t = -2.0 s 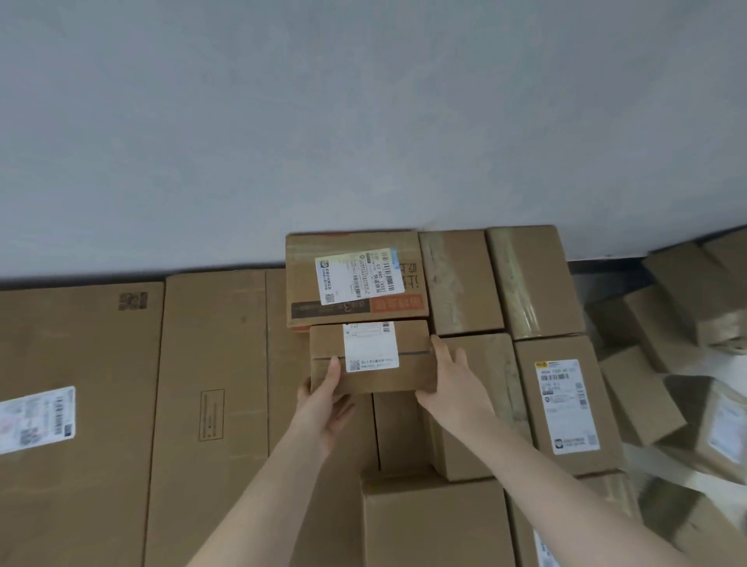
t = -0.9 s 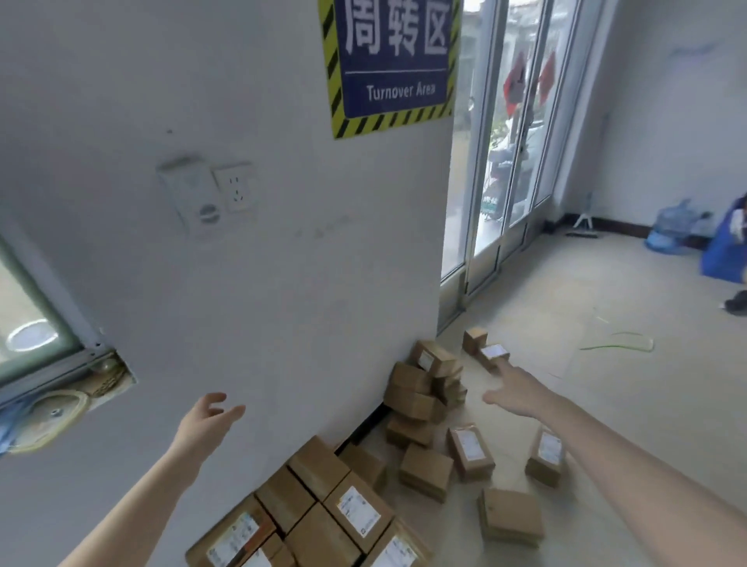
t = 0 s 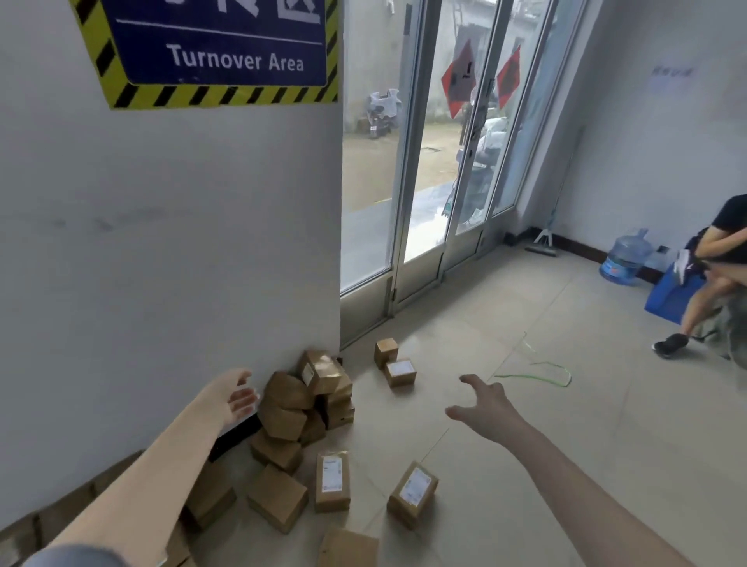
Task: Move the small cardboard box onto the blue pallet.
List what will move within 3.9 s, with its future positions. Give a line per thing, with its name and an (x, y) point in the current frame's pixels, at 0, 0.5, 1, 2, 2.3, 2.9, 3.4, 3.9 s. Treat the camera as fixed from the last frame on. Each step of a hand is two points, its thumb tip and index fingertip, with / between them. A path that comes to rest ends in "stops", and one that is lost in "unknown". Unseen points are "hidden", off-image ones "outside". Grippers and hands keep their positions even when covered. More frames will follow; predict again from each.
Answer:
small cardboard box with taped seam: (340, 385) (340, 385) (340, 385) (340, 385) (340, 373) (338, 371) (353, 343) (348, 299)
left hand: (252, 376)/(254, 385) (377, 302)/(374, 310) (368, 340)/(362, 354) (328, 355)/(311, 383) (325, 364)/(319, 381) (327, 370)/(323, 378) (335, 366)/(323, 388) (376, 340)/(345, 397)
right hand: (446, 404)/(460, 373) (496, 312)/(503, 294) (453, 285)/(455, 283) (339, 381)/(347, 366) (328, 387)/(341, 365) (336, 384)/(349, 362) (360, 353)/(366, 328) (387, 305)/(379, 274)

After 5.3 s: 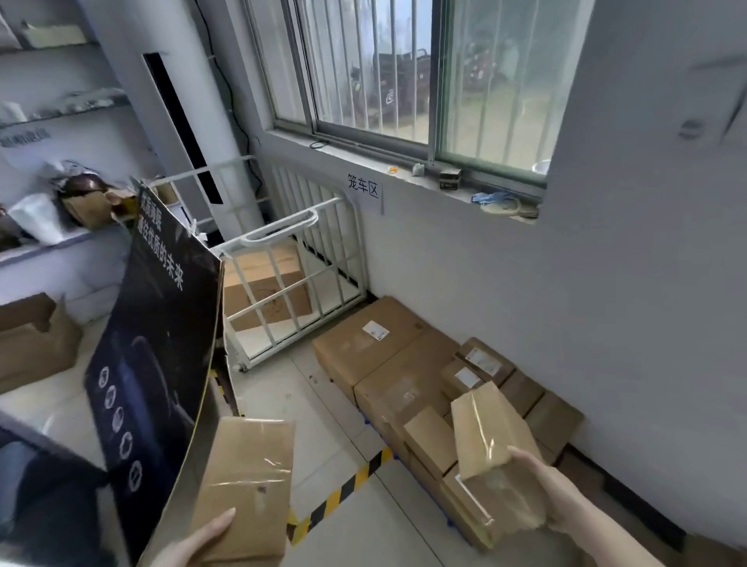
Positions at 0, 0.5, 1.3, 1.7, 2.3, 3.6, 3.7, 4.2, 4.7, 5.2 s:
small cardboard box with torn tape patch: hidden hidden (402, 355) (408, 364) (404, 374) (399, 404) (400, 404) (398, 406) (398, 406) hidden
small cardboard box with taped seam: hidden (469, 404) (440, 367) (444, 383) (445, 399) stops

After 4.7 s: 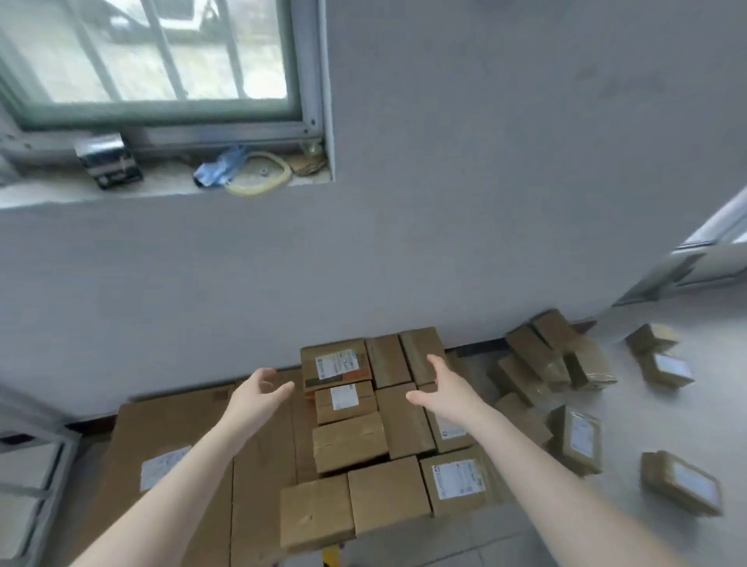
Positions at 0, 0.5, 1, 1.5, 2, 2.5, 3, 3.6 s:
cardboard box with yellow-cornered label: (557, 331) (557, 331) (557, 331) (557, 331) (557, 331) (557, 331) (550, 331) (535, 341)
left hand: (292, 381)/(277, 372) (742, 416)/(676, 370) outside outside outside (727, 308)/(694, 331) (605, 308)/(570, 324) (582, 330)/(552, 331)
right hand: (405, 390)/(428, 348) outside outside outside outside outside (649, 335)/(660, 335) (587, 363)/(609, 351)

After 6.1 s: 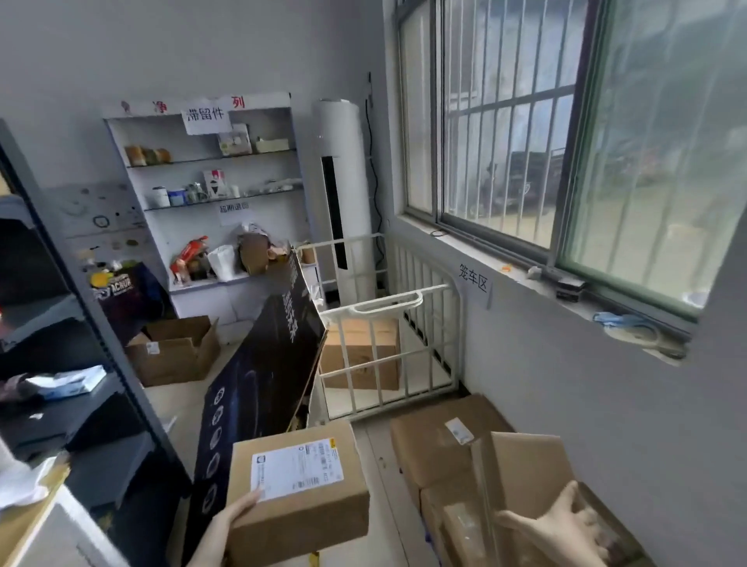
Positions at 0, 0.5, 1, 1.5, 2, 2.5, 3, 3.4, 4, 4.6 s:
cardboard box with yellow-cornered label: hidden (413, 395) (462, 402) (471, 428) (487, 441) (515, 480) stops
plain small cardboard box: (525, 491) (576, 466) (566, 452) (538, 430) (541, 460) (546, 465) stops
right hand: (490, 506)/(593, 482) (529, 459)/(628, 490) (531, 434)/(621, 470) (524, 442)/(563, 425) (530, 472)/(549, 448) (565, 483)/(589, 482) (578, 492)/(597, 492) (568, 447)/(603, 447) (507, 515)/(566, 524) unknown

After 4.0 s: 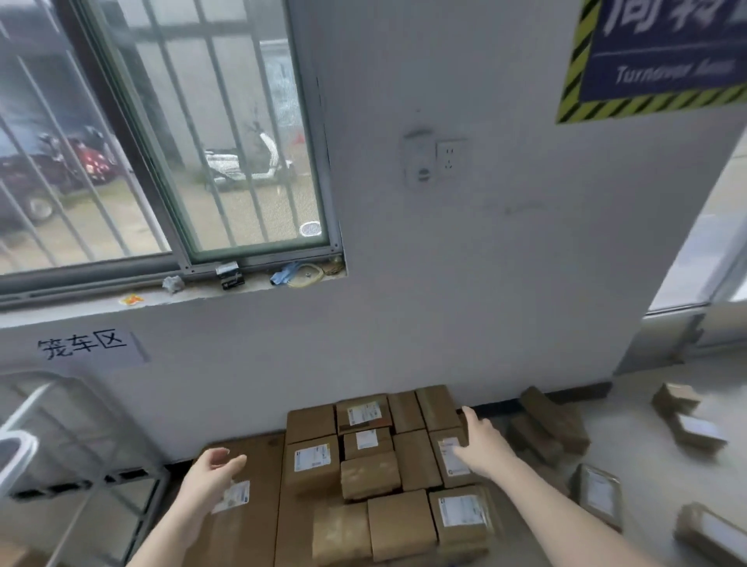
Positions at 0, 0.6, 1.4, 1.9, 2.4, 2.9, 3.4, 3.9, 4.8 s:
cardboard box marked 2716: (551, 419) (551, 419) (551, 419) (551, 419) (551, 419) (551, 419) (547, 407) (517, 419) (558, 387)
taped cardboard box marked 2613: hidden hidden (568, 424) (568, 424) (568, 424) (568, 424) (568, 424) (569, 425) (601, 346)
left hand: (244, 464)/(230, 459) (628, 434)/(584, 417) (727, 397)/(692, 396) (702, 353)/(675, 361) (638, 345)/(618, 359) (586, 383)/(560, 397) (559, 403)/(532, 412) (535, 420)/(519, 433) (584, 376)/(567, 409)
right hand: (452, 443)/(464, 399) outside outside outside (713, 340)/(702, 329) (634, 393)/(629, 385) (600, 422)/(589, 407) (571, 414)/(551, 419) (623, 346)/(613, 321)

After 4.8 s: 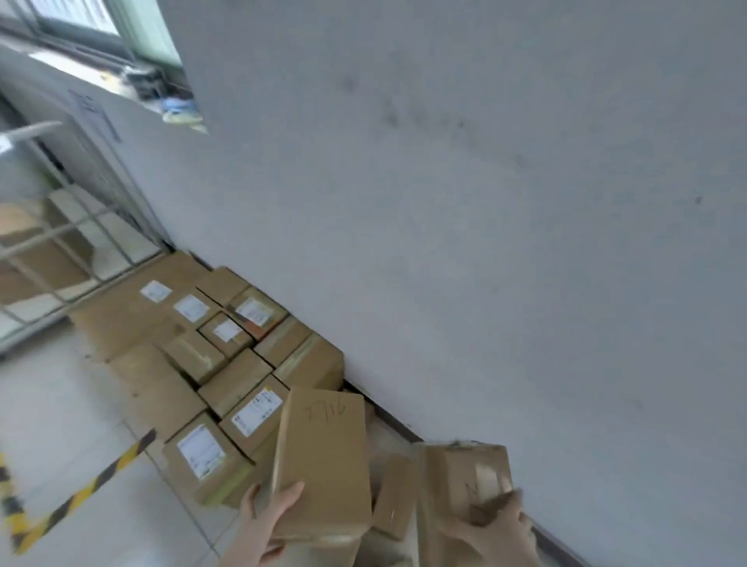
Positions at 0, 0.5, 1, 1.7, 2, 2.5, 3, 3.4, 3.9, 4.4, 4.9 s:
cardboard box marked 2716: (323, 464) (24, 532) outside outside outside (13, 251) (90, 298) (102, 300) (111, 282) (187, 273) (154, 255)
taped cardboard box marked 2613: (465, 497) (253, 490) outside (16, 277) (19, 248) (67, 248) (129, 314) (138, 312) (148, 323) (150, 328) (121, 299)

